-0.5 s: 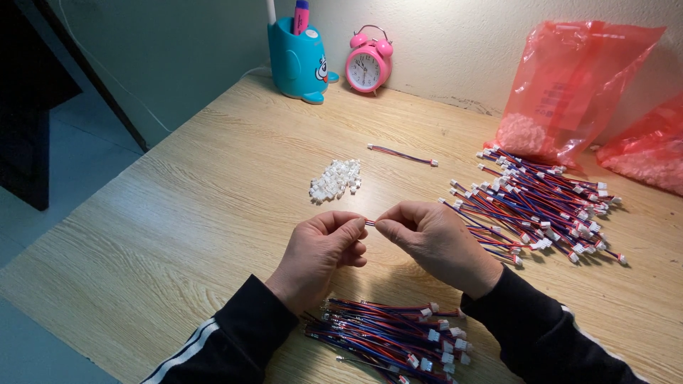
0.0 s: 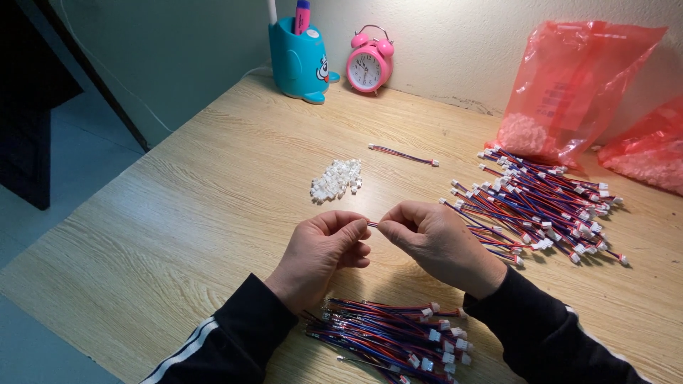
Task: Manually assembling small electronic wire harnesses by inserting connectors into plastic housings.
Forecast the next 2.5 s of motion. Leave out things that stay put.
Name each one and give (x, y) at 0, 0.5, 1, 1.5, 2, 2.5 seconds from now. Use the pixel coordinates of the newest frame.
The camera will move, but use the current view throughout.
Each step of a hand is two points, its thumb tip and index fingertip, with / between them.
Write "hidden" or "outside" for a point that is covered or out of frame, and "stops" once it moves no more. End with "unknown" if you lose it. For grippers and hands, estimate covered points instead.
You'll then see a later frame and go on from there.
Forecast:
right hand: (385, 226)/(381, 232) (383, 224)/(381, 232) (381, 225)/(375, 229) (374, 221)/(367, 220) (380, 221)/(377, 221) (381, 226)/(375, 228)

